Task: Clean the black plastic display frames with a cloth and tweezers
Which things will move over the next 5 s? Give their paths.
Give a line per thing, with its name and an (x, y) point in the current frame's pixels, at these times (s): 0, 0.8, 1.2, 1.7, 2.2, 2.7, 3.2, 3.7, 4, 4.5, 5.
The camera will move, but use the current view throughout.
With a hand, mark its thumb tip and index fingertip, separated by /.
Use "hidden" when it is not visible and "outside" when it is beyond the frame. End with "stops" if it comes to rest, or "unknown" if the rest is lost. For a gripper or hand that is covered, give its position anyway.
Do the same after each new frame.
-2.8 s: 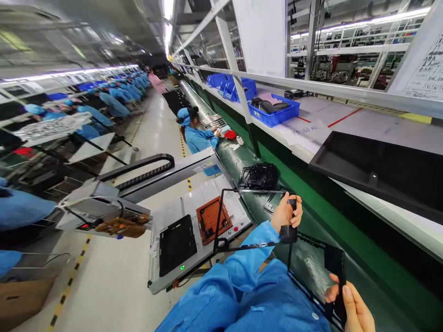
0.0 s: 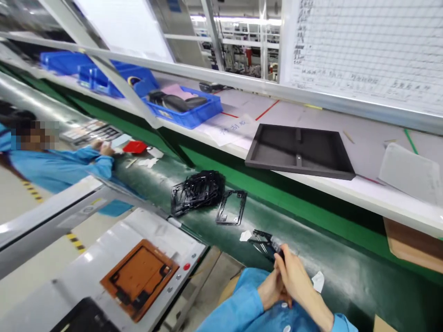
black plastic display frame: (266, 245) (323, 145) (316, 151) (321, 152) (319, 155) (319, 155) (319, 155) (319, 155) (319, 155) hidden hidden
black plastic display frame: (269, 246) (323, 145) (316, 151) (321, 152) (319, 155) (319, 155) (319, 155) (319, 155) (319, 155) hidden hidden
right hand: (277, 256)/(275, 256) (318, 164)/(319, 157) (314, 168)/(319, 162) (323, 169)/(325, 167) (304, 174)/(305, 171) (304, 231)/(299, 229) (281, 285)/(294, 254) (231, 305)/(233, 266) (326, 323)/(341, 298) (275, 285)/(282, 267) unknown

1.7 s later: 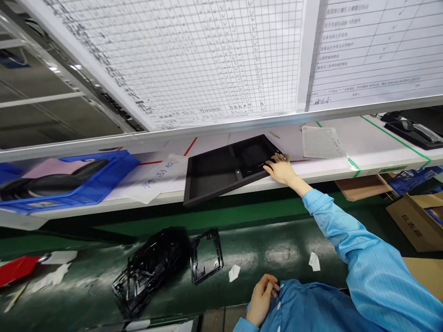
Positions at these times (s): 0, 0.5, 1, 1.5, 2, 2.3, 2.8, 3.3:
left hand: (273, 276)/(276, 283) (280, 275)/(281, 283) (274, 276)/(274, 286) (322, 238)/(320, 233) (349, 249)/(348, 238) (331, 246)/(335, 242) unknown
right hand: (264, 168)/(267, 164) (252, 181)/(252, 178) (274, 229)/(270, 230) (259, 298)/(257, 261) outside/(197, 324) (288, 304)/(281, 277) (271, 297)/(270, 275) unknown

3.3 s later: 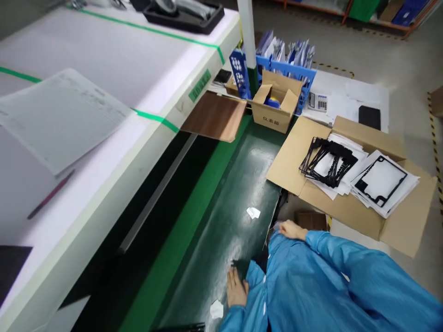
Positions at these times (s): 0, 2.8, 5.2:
small white cloth: (217, 310) (220, 306) outside
left hand: (246, 279)/(245, 262) (221, 299)/(211, 304) outside

